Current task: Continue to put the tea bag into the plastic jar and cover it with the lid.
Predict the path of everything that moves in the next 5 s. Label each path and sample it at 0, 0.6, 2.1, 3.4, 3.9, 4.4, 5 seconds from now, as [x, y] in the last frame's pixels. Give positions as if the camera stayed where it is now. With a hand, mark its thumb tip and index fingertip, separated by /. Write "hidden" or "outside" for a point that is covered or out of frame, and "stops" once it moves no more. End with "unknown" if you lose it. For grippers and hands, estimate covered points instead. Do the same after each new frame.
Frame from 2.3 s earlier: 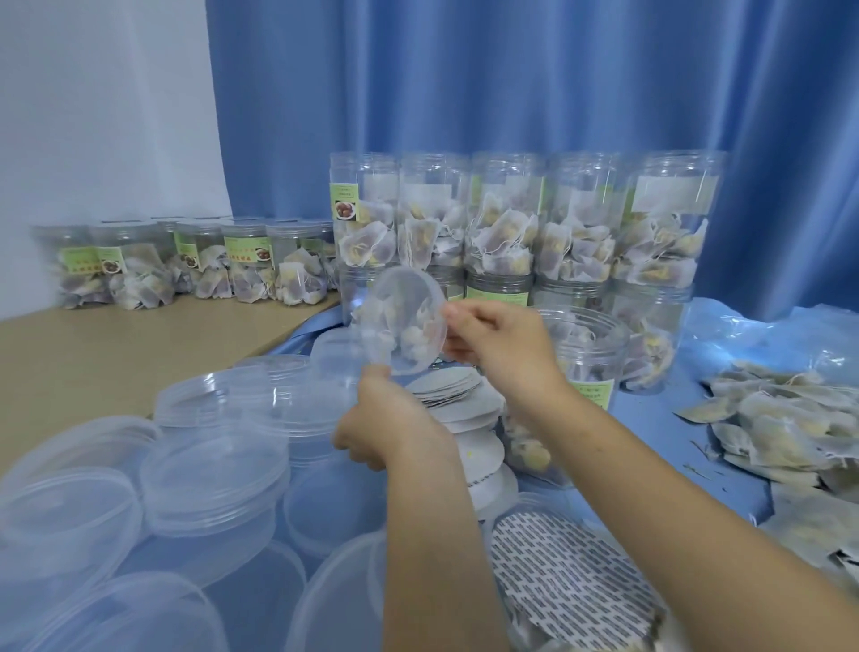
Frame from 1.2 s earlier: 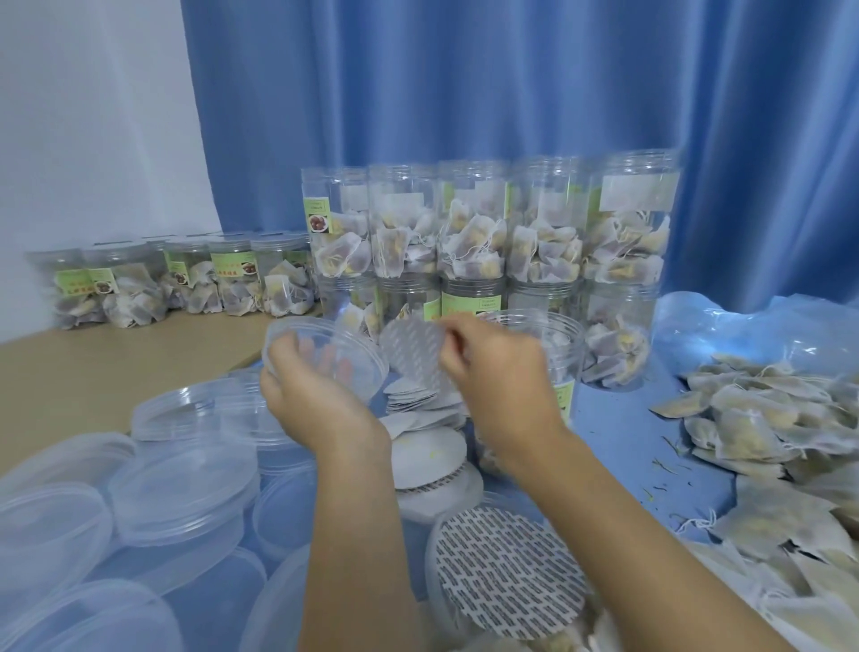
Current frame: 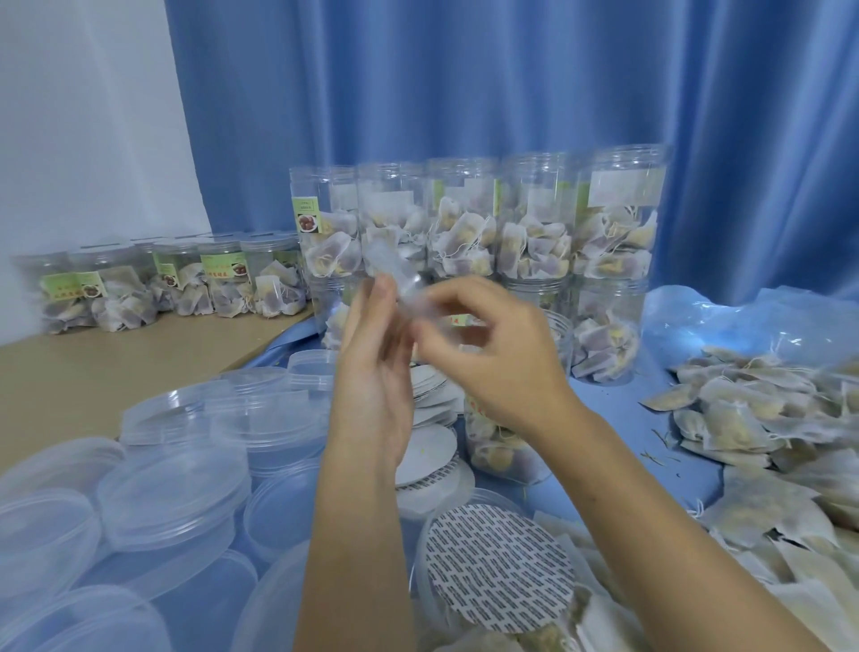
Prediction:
clear plastic jar of tea bags with green label: [507, 433] [507, 433] [466, 337] [476, 365] [473, 344] [502, 315] [266, 309]
clear round plastic lid: [400, 280] [449, 285] [542, 307] [558, 353] [551, 314] [528, 256] [297, 244]
round white seal liner with printed side: [401, 282] [449, 284] [555, 302] hidden hidden [535, 246] [292, 233]
left hand: [382, 271]/[408, 263] [428, 287]/[451, 259] [427, 308]/[433, 306] [447, 322]/[451, 326] [423, 304]/[449, 318] [494, 312]/[483, 264] [210, 339]/[182, 183]
right hand: [407, 334]/[406, 314] [414, 343]/[438, 218] [555, 298]/[561, 215] [567, 336]/[557, 276] [533, 310]/[560, 217] [536, 318]/[598, 215] [120, 309]/[245, 174]

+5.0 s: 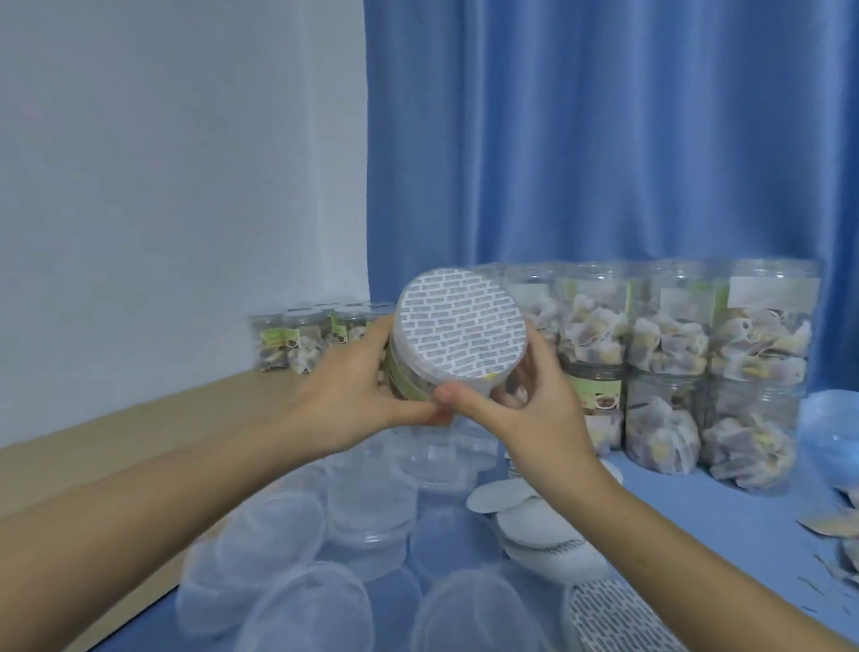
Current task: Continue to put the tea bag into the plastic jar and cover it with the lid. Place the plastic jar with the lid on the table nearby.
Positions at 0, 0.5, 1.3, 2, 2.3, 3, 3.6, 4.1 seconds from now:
clear plastic jar of tea bags with green label: [436, 380] [270, 395] [334, 348] stops
clear plastic jar of tea bags with green label: [765, 323] [765, 323] [765, 323] [765, 323] [765, 323] [773, 318] [776, 338] [682, 488]
clear round plastic lid: [459, 329] [266, 334] [331, 319] stops
round white seal liner with printed side: [459, 323] [268, 329] [332, 317] [332, 317] [332, 317] hidden hidden hidden
left hand: [466, 420]/[439, 315] [224, 406]/[211, 357] [283, 416]/[279, 389] [431, 349]/[450, 332] [594, 381]/[608, 360] [724, 318]/[692, 306] [747, 360]/[726, 321] [666, 496]/[645, 454]
right hand: [433, 401]/[480, 315] [178, 382]/[225, 324] [306, 390]/[322, 377] [425, 325]/[425, 317] [591, 356]/[578, 350] [740, 299]/[800, 248] [765, 341]/[835, 298] [678, 485]/[759, 416]

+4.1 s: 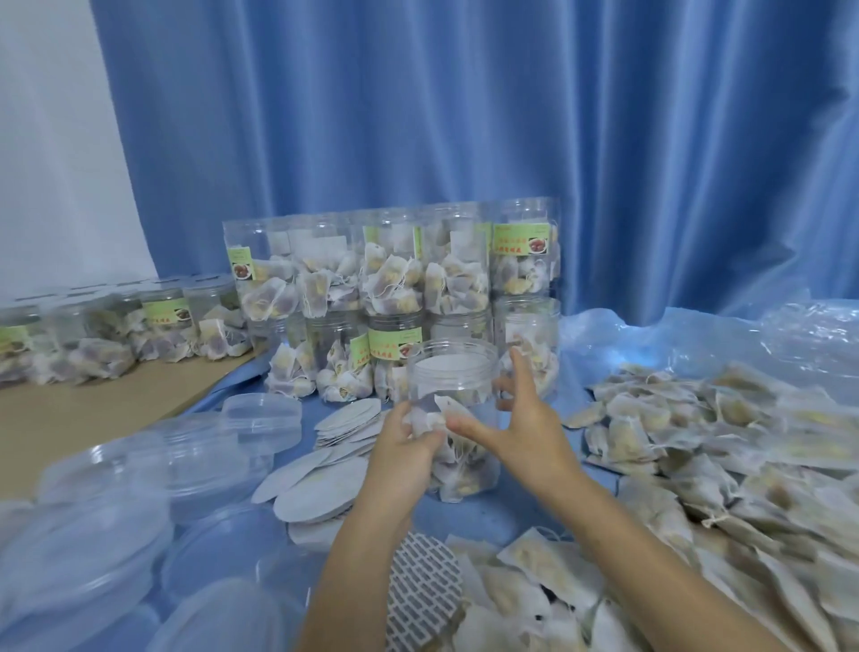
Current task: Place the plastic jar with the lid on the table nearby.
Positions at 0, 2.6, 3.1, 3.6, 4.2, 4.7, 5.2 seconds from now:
clear round plastic lid: [262, 419] [262, 419] [262, 419] [262, 370] [340, 407] [354, 384] [343, 393]
round white seal liner with printed side: [349, 415] [346, 422] [320, 400] [290, 374] [337, 396] [359, 380] [347, 388]
left hand: [437, 431]/[424, 394] [254, 471]/[240, 469] unknown
right hand: [443, 419]/[509, 338] [300, 440]/[295, 433] [250, 400]/[271, 384] [288, 358]/[287, 375] [380, 395]/[298, 334] [328, 415]/[334, 385] [317, 452]/[332, 336]

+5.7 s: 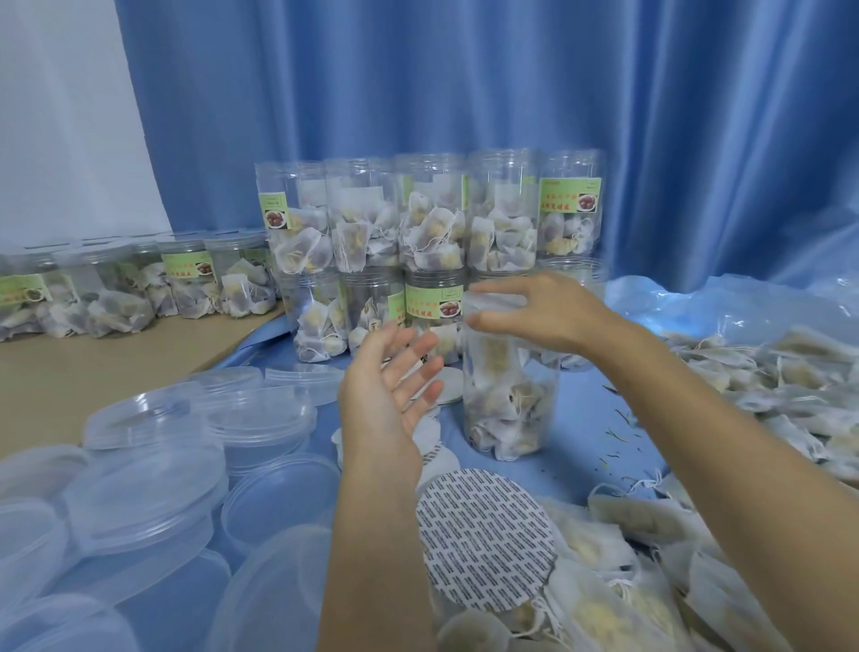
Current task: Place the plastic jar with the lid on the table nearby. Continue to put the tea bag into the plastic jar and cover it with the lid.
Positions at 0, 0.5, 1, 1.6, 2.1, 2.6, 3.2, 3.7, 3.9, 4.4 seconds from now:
clear plastic jar of tea bags with green label: [510, 383] [514, 385] [446, 327] [428, 363] [429, 325] [441, 303] [70, 297] [27, 410] [93, 380] [155, 292]
clear round plastic lid: [507, 309] [517, 313] [525, 260] [509, 338] [482, 271] [464, 247] [54, 195] [9, 328] [74, 307] [144, 252]
round white seal liner with printed side: [507, 302] [518, 309] [537, 255] [514, 259] [498, 261] [474, 226] outside outside outside [55, 230]
left hand: [401, 322]/[419, 332] [407, 338]/[416, 348] [408, 304]/[415, 310] [378, 324]/[377, 332] [360, 306]/[400, 317] [496, 315]/[423, 235] outside outside [3, 361]/outside [77, 351]/[79, 314]
right hand: [467, 319]/[467, 283] [485, 355]/[474, 287] [517, 286]/[515, 210] [518, 395]/[494, 275] [481, 346]/[480, 264] [434, 302]/[486, 227] outside outside outside/[27, 298] [103, 315]/[121, 286]

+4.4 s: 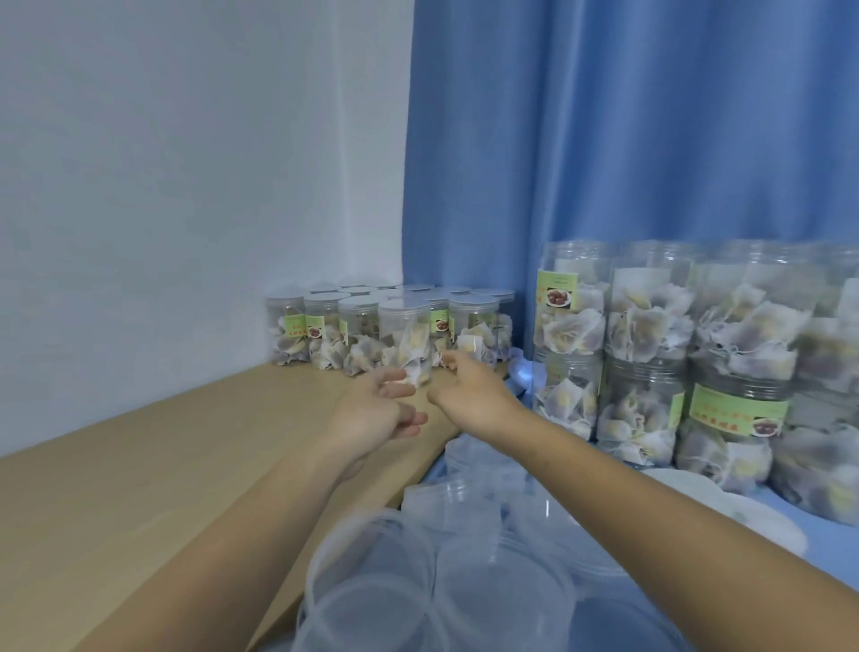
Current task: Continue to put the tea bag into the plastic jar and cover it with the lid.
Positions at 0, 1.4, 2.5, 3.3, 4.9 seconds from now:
clear plastic jar of tea bags with green label: [821, 450] outside outside outside outside
left hand: [409, 418]/[403, 379] outside outside/[848, 489] outside [816, 457]/[781, 441]
right hand: [430, 386]/[434, 356] outside outside outside unknown

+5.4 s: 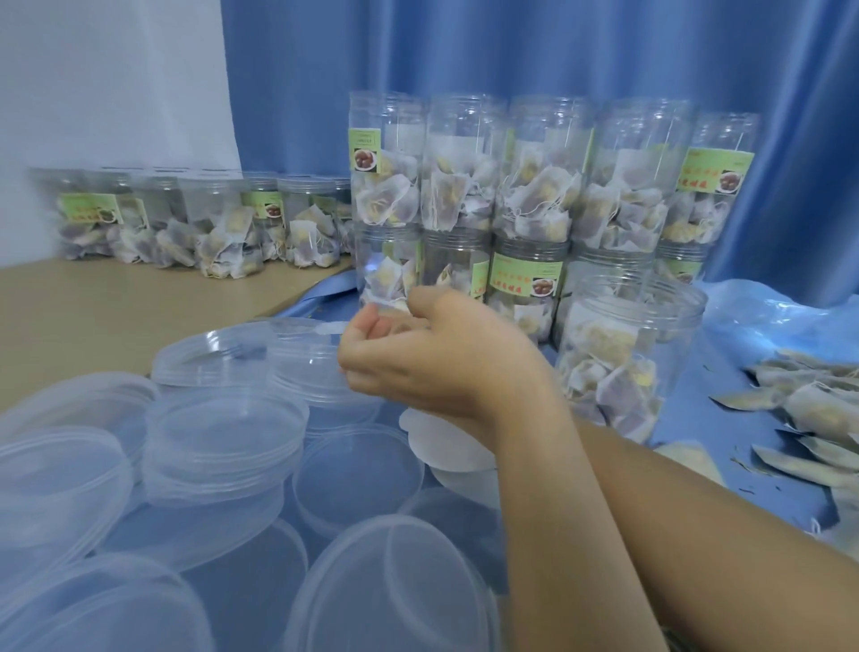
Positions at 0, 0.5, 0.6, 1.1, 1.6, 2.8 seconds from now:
clear round plastic lid: [418, 316] [458, 285] [448, 287] [500, 271] [536, 266] [599, 291]
round white seal liner with printed side: hidden [479, 292] [499, 287] [512, 273] [557, 261] [614, 282]

